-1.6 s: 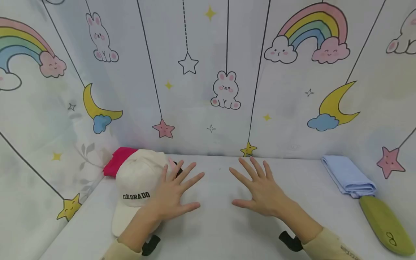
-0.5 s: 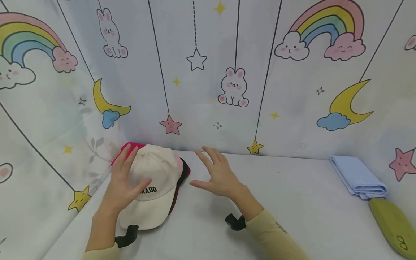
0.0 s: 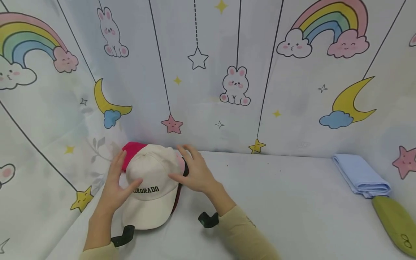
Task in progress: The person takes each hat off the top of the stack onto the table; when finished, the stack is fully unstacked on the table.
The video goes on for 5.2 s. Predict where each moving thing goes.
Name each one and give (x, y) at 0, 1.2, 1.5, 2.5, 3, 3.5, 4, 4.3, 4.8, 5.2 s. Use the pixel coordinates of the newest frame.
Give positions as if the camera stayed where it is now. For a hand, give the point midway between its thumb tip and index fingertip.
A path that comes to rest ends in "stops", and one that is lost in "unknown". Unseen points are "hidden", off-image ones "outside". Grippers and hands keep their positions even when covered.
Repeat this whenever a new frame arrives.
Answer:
white COLORADO cap: (151, 184) (148, 185) (147, 185) (147, 179) (148, 172) (160, 167) (182, 158) (200, 155) (217, 164) (217, 170)
left hand: (134, 166) (132, 185) (131, 189) (132, 182) (134, 174) (147, 168) (169, 159) (186, 155) (202, 165) (202, 171)
right hand: (173, 161) (159, 172) (158, 173) (157, 165) (160, 158) (173, 151) (197, 143) (217, 139) (231, 149) (230, 155)

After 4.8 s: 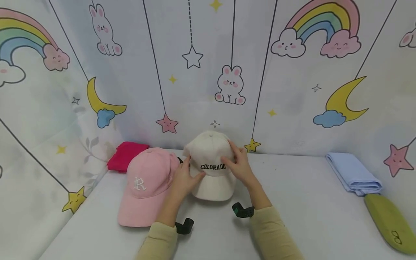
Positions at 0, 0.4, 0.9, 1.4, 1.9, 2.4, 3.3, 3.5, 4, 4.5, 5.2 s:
left hand: (197, 164) (198, 171) (197, 169) (196, 164) (186, 162) (178, 165) (141, 166) (134, 166) (130, 169) (129, 176) (130, 184)
right hand: (226, 148) (225, 154) (222, 163) (220, 165) (219, 164) (219, 161) (219, 157) (216, 155) (200, 151) (177, 157) (161, 169)

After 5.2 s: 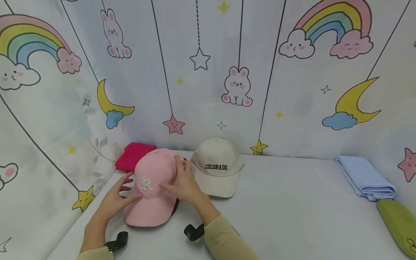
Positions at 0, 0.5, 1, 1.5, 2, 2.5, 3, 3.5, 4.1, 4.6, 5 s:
pink cap with R logo: (154, 186) (154, 186) (155, 186) (152, 187) (152, 186) (153, 183) (154, 178) (158, 165) (178, 148) (218, 145) (247, 147)
left hand: (137, 184) (139, 188) (139, 190) (139, 191) (139, 189) (140, 185) (140, 179) (142, 166) (163, 147) (203, 142) (231, 145)
right hand: (168, 170) (167, 176) (166, 177) (162, 176) (159, 176) (161, 173) (164, 167) (170, 150) (194, 134) (237, 131) (268, 133)

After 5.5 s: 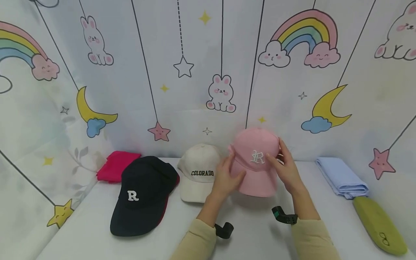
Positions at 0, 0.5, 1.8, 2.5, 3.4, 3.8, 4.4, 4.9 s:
pink cap with R logo: (256, 161) (257, 171) (254, 178) (252, 179) (250, 175) stops
left hand: (241, 162) (242, 171) (239, 184) (221, 189) (198, 188) (191, 187) (176, 186) (158, 186)
right hand: (275, 146) (274, 155) (267, 165) (261, 172) (260, 169) (260, 168) (256, 162) (234, 156)

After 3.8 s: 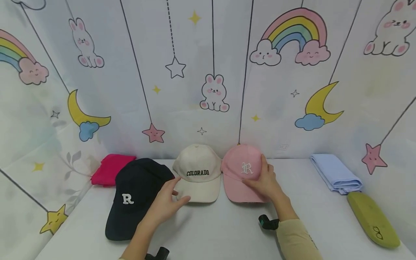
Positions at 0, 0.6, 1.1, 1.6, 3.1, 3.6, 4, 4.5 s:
left hand: (186, 188) (170, 188) (152, 188) (137, 184) (114, 201) (117, 203) (116, 203) (115, 196)
right hand: (255, 167) (251, 161) (228, 156) (198, 157) (145, 181) (144, 185) (143, 184) (141, 175)

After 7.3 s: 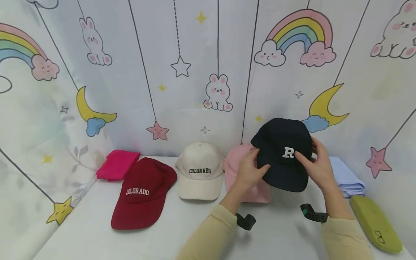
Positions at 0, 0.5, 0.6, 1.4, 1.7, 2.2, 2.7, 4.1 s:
black cap with R logo: (285, 154) (306, 165) (307, 168) (297, 177) (296, 177) (296, 177) (294, 176) (291, 172)
left hand: (265, 157) (287, 171) (288, 174) (286, 185) (282, 183) (261, 181) (239, 177) (157, 174)
right hand: (305, 143) (327, 154) (327, 156) (313, 164) (313, 167) (310, 175) (308, 174) (305, 164)

